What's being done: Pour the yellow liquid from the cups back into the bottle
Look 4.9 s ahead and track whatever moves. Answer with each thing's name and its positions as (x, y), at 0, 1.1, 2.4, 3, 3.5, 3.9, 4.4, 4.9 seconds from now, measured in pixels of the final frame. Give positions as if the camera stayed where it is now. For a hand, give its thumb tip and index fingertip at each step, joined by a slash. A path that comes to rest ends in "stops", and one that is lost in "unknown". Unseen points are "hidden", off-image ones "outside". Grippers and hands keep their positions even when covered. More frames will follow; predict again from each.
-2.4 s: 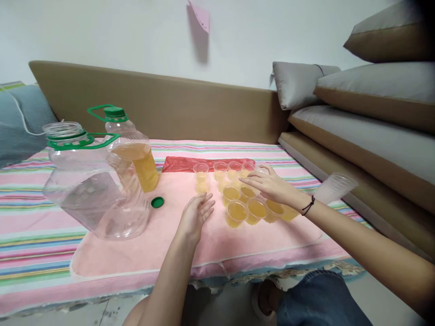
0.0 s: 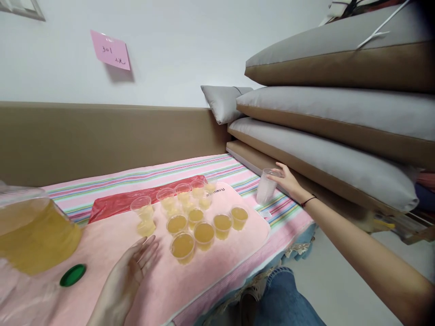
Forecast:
stack of empty clear plastic cups: (266, 188) (268, 190) (255, 176) stops
clear plastic cup: (210, 185) (210, 185) (210, 185) (210, 185) (209, 188) (218, 183) (212, 198) (206, 206)
left hand: (145, 245)/(148, 237) (142, 246)/(145, 240) (129, 261)/(130, 251) (133, 261)/(136, 249) (134, 259)/(139, 251) (132, 259)/(137, 251) (137, 258)/(140, 252) (132, 261)/(137, 254)
right hand: (266, 175)/(275, 163) (267, 189)/(278, 172) (253, 185)/(267, 173) (224, 183)/(224, 182) (208, 192)/(208, 181) (217, 182)/(217, 172) (211, 208)/(206, 190) (207, 215)/(199, 198)

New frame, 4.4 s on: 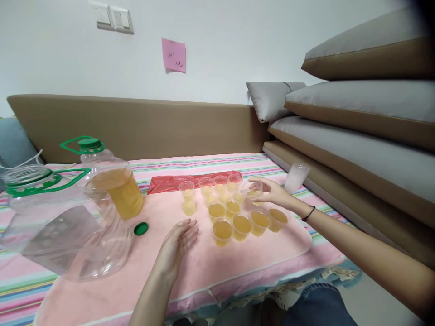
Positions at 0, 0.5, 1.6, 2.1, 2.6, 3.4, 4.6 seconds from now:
clear plastic cup: (254, 190) (247, 196) (244, 197) (245, 198) (245, 198) (249, 188) (244, 186)
right hand: (252, 199)/(247, 181) (247, 205)/(240, 188) (246, 206)/(237, 189) (246, 206)/(237, 190) (247, 207)/(236, 191) (249, 191)/(248, 176) (251, 183)/(236, 182)

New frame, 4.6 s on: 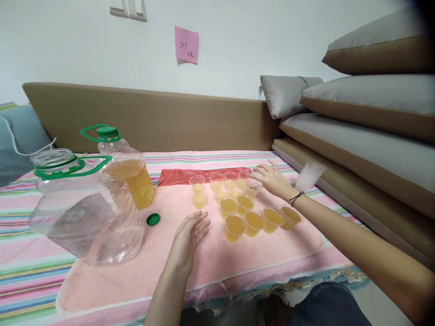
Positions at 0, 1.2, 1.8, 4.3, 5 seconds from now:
clear plastic cup: (256, 182) (314, 192) (316, 197) (323, 190) (323, 190)
clear plastic cup: (243, 179) (243, 179) (243, 179) (266, 174) (269, 179)
left hand: (198, 217)/(202, 213) (199, 216)/(202, 211) (197, 215)/(195, 207) (191, 220)/(188, 221) (207, 206)/(202, 210)
right hand: (264, 178)/(247, 177) (308, 187)/(315, 182) (315, 190)/(322, 188) (266, 174)/(263, 166) (265, 185)/(264, 170)

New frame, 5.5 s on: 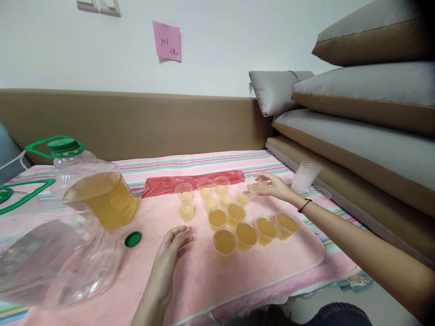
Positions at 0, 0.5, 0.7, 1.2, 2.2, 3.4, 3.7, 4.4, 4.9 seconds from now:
clear plastic cup: (258, 187) (257, 186) (256, 185) (251, 186) (260, 189) (331, 183) (321, 191) stops
right hand: (256, 193)/(253, 177) (257, 190)/(252, 175) (258, 190)/(250, 176) (257, 188)/(242, 181) (268, 189)/(251, 185) (324, 183)/(331, 179) (320, 191)/(329, 182) (308, 179)/(314, 168) (218, 188)/(218, 177)

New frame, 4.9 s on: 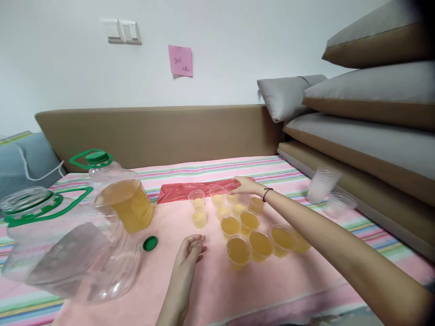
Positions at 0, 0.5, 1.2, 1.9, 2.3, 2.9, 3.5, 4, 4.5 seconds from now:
clear plastic cup: (233, 192) (236, 185) (283, 190) (273, 194) (266, 196) (262, 198) (261, 198) (264, 193) (250, 192)
right hand: (230, 194)/(229, 183) (235, 185)/(233, 175) (281, 187)/(286, 168) (267, 199)/(264, 173) (266, 199)/(258, 176) (266, 200)/(255, 177) (265, 199)/(253, 178) (259, 193)/(258, 168) (249, 201)/(243, 172)

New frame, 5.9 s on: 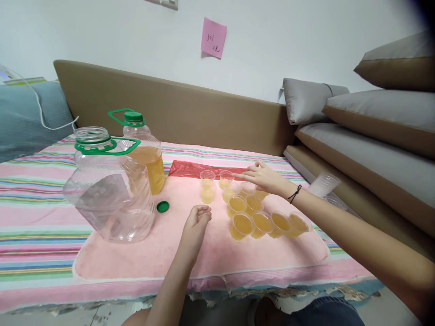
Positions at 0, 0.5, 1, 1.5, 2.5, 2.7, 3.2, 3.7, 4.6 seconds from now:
clear plastic cup: (254, 176) (257, 180) (260, 181) (320, 173) (335, 198) (333, 198) (334, 199) (336, 199) (340, 197)
left hand: (211, 211)/(209, 209) (210, 212)/(208, 209) (211, 212)/(208, 210) (213, 208)/(207, 207) (213, 200)/(208, 200) (213, 200)/(208, 201) (214, 208)/(208, 202) (215, 203)/(209, 203) (215, 206)/(209, 206)
right hand: (257, 183)/(231, 175) (259, 188)/(236, 179) (260, 189)/(238, 181) (310, 176)/(334, 145) (332, 196)/(352, 183) (331, 198)/(348, 184) (330, 198)/(348, 184) (321, 189)/(333, 172) (272, 197)/(263, 184)

